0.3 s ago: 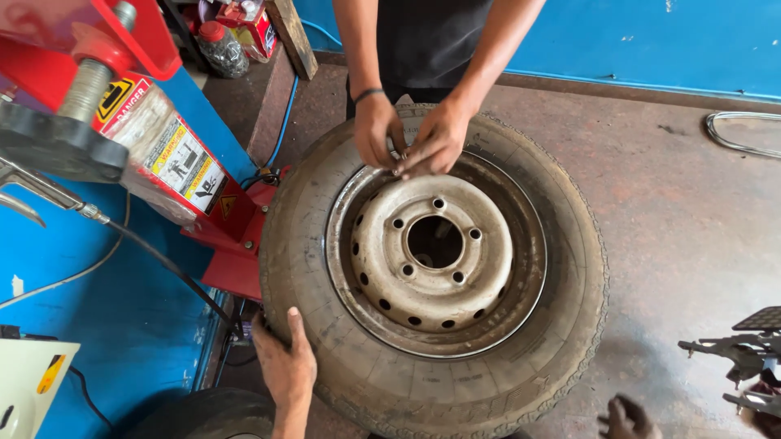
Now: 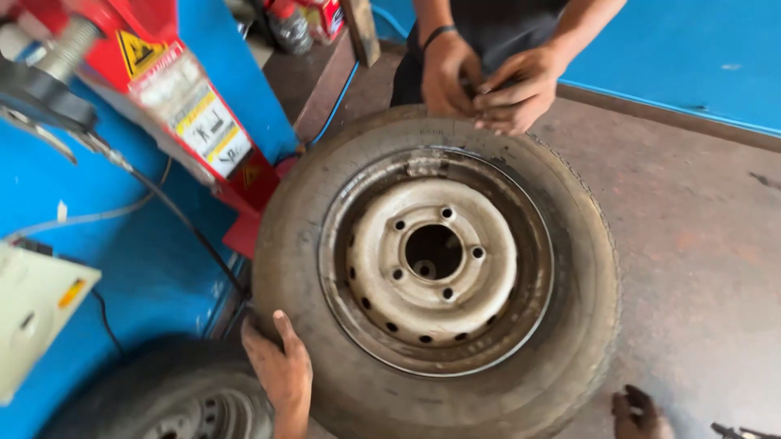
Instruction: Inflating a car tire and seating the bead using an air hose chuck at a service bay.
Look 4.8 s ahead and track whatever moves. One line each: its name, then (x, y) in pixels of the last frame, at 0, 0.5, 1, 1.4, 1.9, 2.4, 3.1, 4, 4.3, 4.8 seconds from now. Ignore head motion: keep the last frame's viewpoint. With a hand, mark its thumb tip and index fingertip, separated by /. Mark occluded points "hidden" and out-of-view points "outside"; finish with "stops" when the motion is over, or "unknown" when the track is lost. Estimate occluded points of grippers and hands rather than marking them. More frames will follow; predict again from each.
car tire on white steel rim: (433, 262) (433, 262) (433, 262) (433, 262) (433, 262) (433, 262) (433, 262) (445, 273) (446, 275) (422, 267)
left hand: (283, 316)/(247, 320) (320, 363)/(271, 382) (406, 389)/(358, 426) (498, 385)/(449, 410) (510, 407)/(468, 434) (529, 408)/(488, 434) (541, 349)/(484, 368) (533, 286)/(462, 281) (534, 291)/(466, 284) (506, 276)/(451, 276)
right hand: (617, 394)/(630, 389) (672, 426)/(668, 429) unknown

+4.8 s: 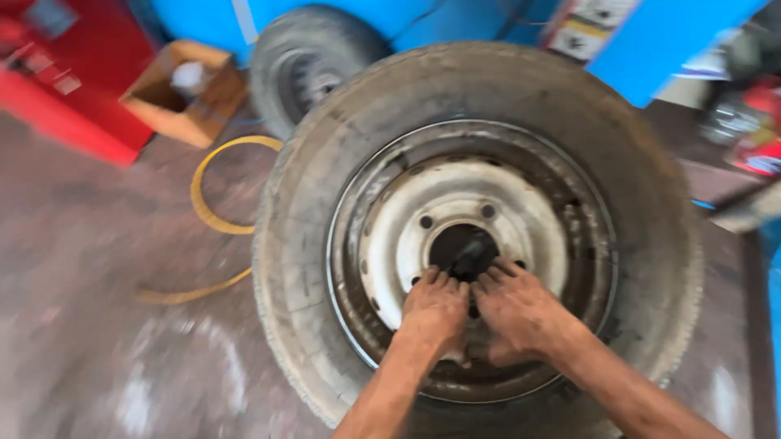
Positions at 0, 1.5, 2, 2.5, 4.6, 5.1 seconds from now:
car tire on white steel rim: (470, 256) outside outside outside (0, 433) outside
right hand: (487, 344)/(482, 284) outside outside outside/(451, 422) unknown

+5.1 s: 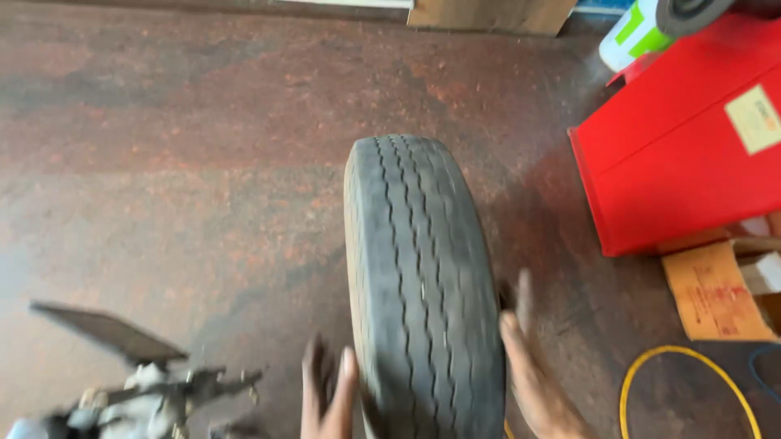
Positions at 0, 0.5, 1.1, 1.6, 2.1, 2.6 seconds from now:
car tire on white steel rim: (423, 287) (418, 186) (475, 33) (481, 13) (364, 173) outside
left hand: (348, 358)/(323, 339) (388, 228)/(343, 205) outside outside unknown
right hand: (507, 337)/(517, 290) (497, 303)/(510, 283) (554, 22)/(557, 42) (575, 74)/(572, 106) (413, 308)/(404, 335) unknown

